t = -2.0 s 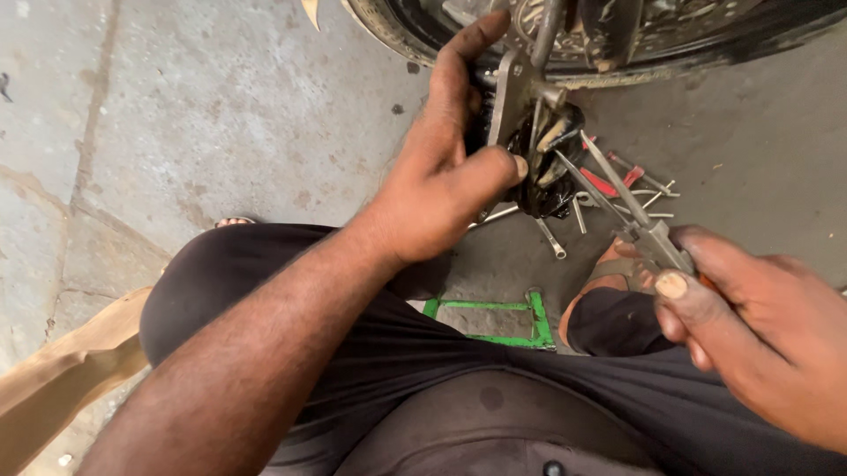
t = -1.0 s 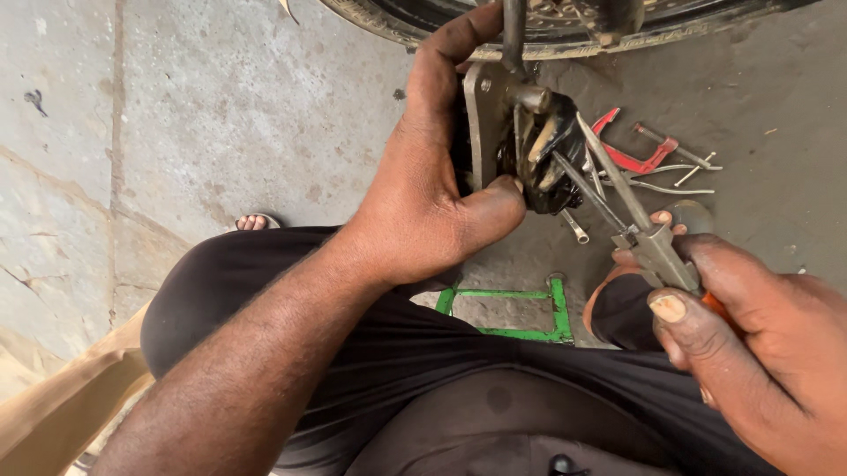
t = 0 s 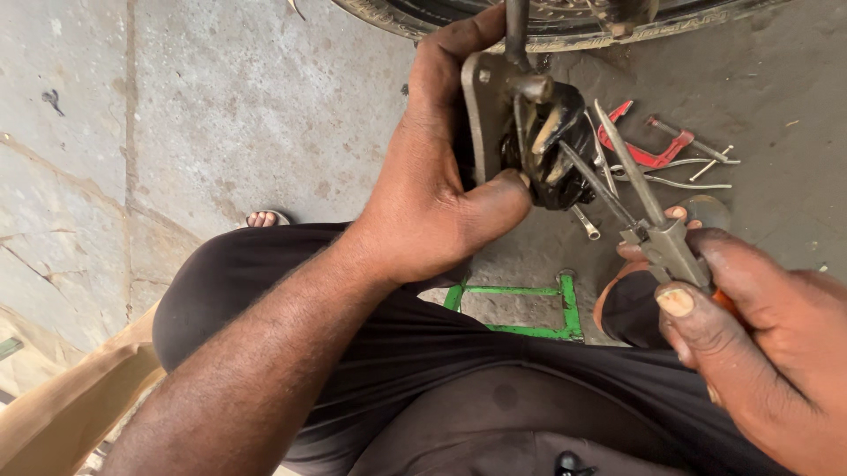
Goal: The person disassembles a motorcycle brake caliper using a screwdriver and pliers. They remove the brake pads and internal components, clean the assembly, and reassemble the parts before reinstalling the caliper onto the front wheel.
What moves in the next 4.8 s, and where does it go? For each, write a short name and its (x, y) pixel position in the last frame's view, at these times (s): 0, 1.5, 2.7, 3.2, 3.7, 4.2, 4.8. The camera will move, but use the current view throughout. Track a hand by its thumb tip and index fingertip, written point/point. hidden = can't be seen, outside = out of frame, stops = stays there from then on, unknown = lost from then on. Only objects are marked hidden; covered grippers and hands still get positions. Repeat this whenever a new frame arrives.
black brake caliper with metal bracket: (529, 132) (537, 129) (520, 114) (516, 122) (543, 146) (501, 148) (493, 143)
orange-handled circlip pliers: (666, 249) (694, 236) (622, 202) (757, 233) (600, 110) (559, 64) (565, 71)
left hand: (505, 178)/(483, 20) (519, 162)/(480, 32) (509, 160)/(474, 19) (506, 165)/(470, 20) (517, 171)/(495, 24) (481, 181)/(447, 33) (477, 184)/(437, 36)
right hand: (674, 292)/(642, 253) (707, 272)/(662, 249) (631, 253)/(621, 243) (664, 276)/(658, 242) (598, 145)/(538, 72) (517, 124)/(523, 99) (537, 88)/(525, 84)

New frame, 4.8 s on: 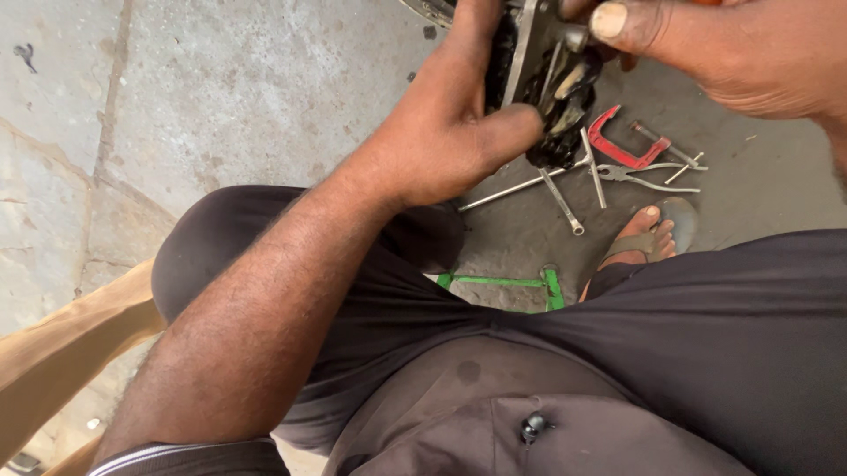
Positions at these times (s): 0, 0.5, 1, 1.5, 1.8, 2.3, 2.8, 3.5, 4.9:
black brake caliper with metal bracket: (547, 77) (541, 82) (555, 86) (590, 80) (604, 80) (625, 73) (618, 71) (600, 39) (589, 13)
orange-handled circlip pliers: (619, 11) (628, 12) (652, 19) (690, 106) (725, 85) (790, 54) outside outside (800, 7)
left hand: (524, 120)/outside (524, 118)/outside (529, 117)/outside (522, 149)/(548, 54) (535, 142)/(557, 5) (547, 146)/outside (540, 127)/outside (543, 94)/outside (570, 34)/outside
right hand: (598, 20)/(580, 25) (554, 62)/(565, 35) (561, 56)/(558, 47) outside outside outside (710, 19)/outside (699, 62)/(696, 34) (722, 112)/(726, 71)

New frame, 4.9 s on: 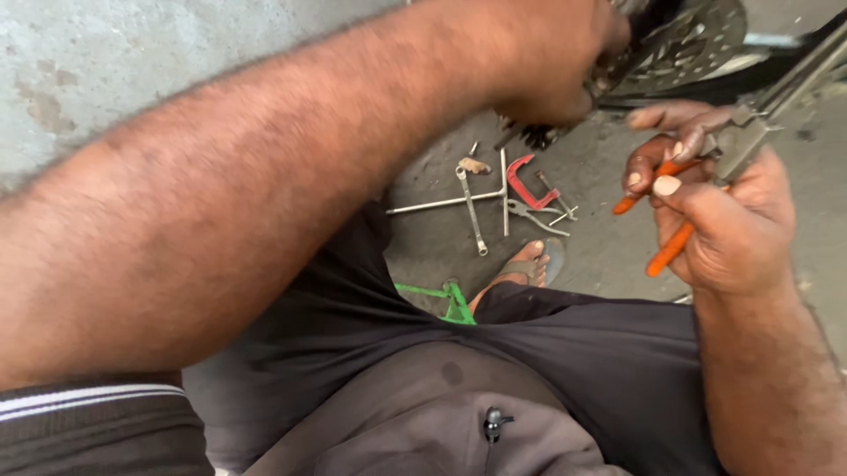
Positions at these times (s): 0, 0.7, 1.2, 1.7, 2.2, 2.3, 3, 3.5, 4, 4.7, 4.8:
black brake caliper with metal bracket: (589, 90) (605, 152) (602, 162) (606, 159) (601, 161) (600, 161) (599, 161) (606, 161) (609, 156) (593, 144) (590, 143)
orange-handled circlip pliers: (735, 139) (673, 254) (628, 270) (633, 244) (626, 246) (624, 245) (620, 245) (628, 239) (645, 217) (609, 202) (608, 202)
left hand: (575, 100)/(608, 54) (635, 108)/(604, 116) (611, 119)/(590, 131) (611, 121)/(587, 131) (608, 123)/(583, 131) (611, 122)/(586, 132) (600, 125)/(587, 128) (605, 125)/(580, 139) (606, 124)/(598, 131) (602, 107)/(608, 96) (594, 111)/(602, 98)
right hand: (671, 190)/(685, 164) (678, 307)/(663, 242) (626, 303)/(629, 248) (629, 275)/(634, 222) (615, 281)/(621, 224) (614, 281)/(618, 224) (609, 278)/(614, 223) (616, 277)/(628, 223) (583, 241)/(624, 218) (588, 201)/(640, 187) (583, 204)/(637, 189)

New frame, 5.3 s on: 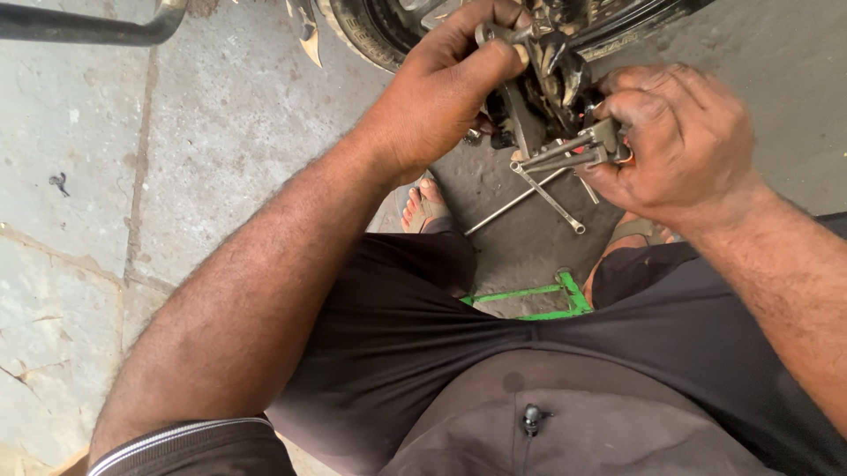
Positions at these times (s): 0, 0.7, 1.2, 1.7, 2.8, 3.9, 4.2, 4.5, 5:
black brake caliper with metal bracket: (545, 87) (559, 80) (548, 89) (530, 95) (543, 83) (522, 80) (517, 78) (519, 72) (527, 55)
orange-handled circlip pliers: (602, 143) (647, 131) (625, 169) (601, 175) (667, 75) (650, 65) (641, 62) (641, 75) (669, 115)
left hand: (511, 57)/(530, 29) (502, 47)/(516, 21) (487, 48)/(511, 23) (481, 55)/(509, 36) (544, 163)/(527, 18) (544, 162)/(532, 90) (517, 164)/(524, 105) (520, 155)/(532, 91) (532, 150)/(535, 82)
right hand: (568, 144)/(619, 104) (606, 117)/(651, 90) (581, 137)/(636, 124) (569, 142)/(612, 121) (605, 148)/(612, 103) (595, 146)/(598, 102) (597, 139)/(589, 100) (605, 144)/(596, 112) (698, 139)/(653, 115)

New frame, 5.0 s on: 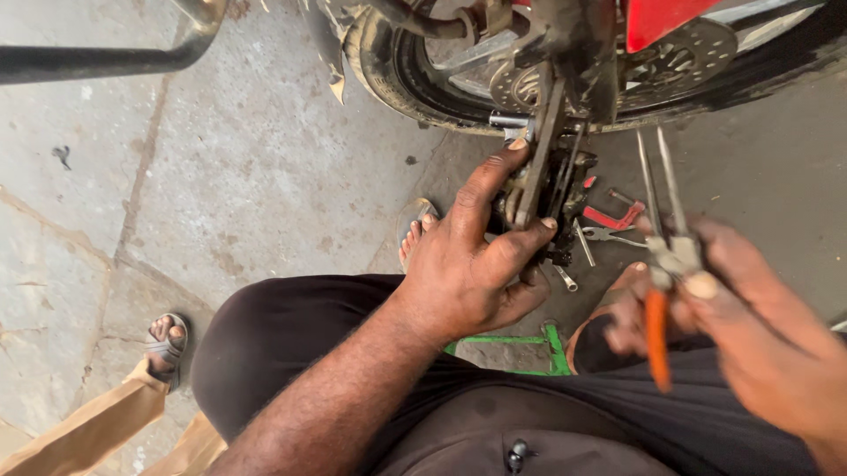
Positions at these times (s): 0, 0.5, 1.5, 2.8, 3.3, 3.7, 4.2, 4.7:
black brake caliper with metal bracket: (543, 182) (541, 180) (529, 189) (503, 178) (512, 183) (519, 182) (532, 152) (509, 179)
orange-handled circlip pliers: (675, 257) (644, 330) (639, 327) (583, 312) (583, 206) (575, 192) (606, 195) (591, 210)
left hand: (535, 267)/(546, 221) (524, 248)/(539, 220) (499, 248)/(517, 223) (490, 240)/(503, 220) (513, 247)/(513, 213) (510, 255)/(483, 192) (518, 105)/(524, 2) (501, 129)/(514, 33)
right hand: (700, 292)/(660, 250) (662, 338)/(623, 316) (646, 331)/(602, 280) (590, 330)/(561, 277) (558, 242)/(557, 201) (533, 231)/(538, 173) (537, 221)/(554, 105) (531, 241)/(555, 156)

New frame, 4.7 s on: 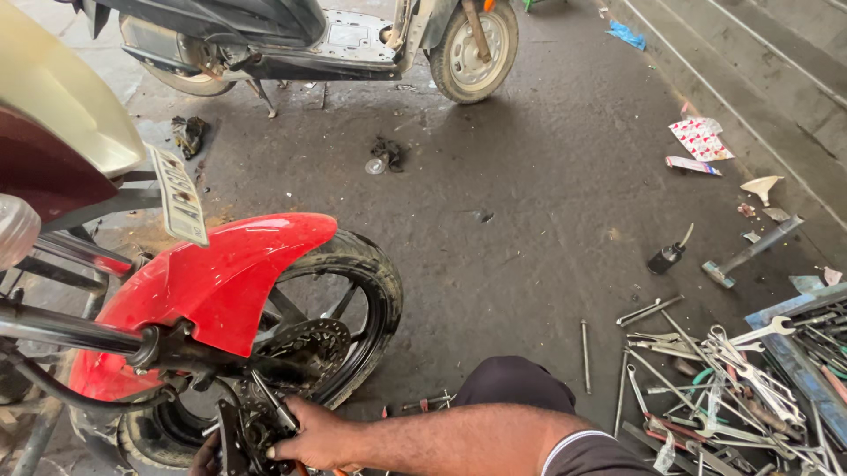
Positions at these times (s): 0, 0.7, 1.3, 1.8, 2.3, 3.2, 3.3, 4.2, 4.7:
black brake caliper with metal bracket: (245, 439) (240, 453) (254, 445) (268, 436) (271, 438) (279, 448) (279, 451) (275, 465) (268, 472)
orange-handled circlip pliers: (285, 419) (307, 421) (325, 422) (327, 437) (334, 452) (374, 475) outside outside (334, 464)
left hand: (238, 419)/(217, 376) (264, 445)/(248, 400) outside/(210, 448) (275, 467)/(255, 438) (231, 447)/(273, 429) (228, 470)/(268, 437) (227, 472)/(267, 440) outside/(244, 466) outside/(242, 471)
right hand: (251, 455)/(252, 409) (262, 458)/(269, 408) (323, 434)/(310, 420) (325, 455)/(307, 425) (334, 474)/(313, 445) outside/(359, 472) outside/(356, 473) outside outside/(339, 460)

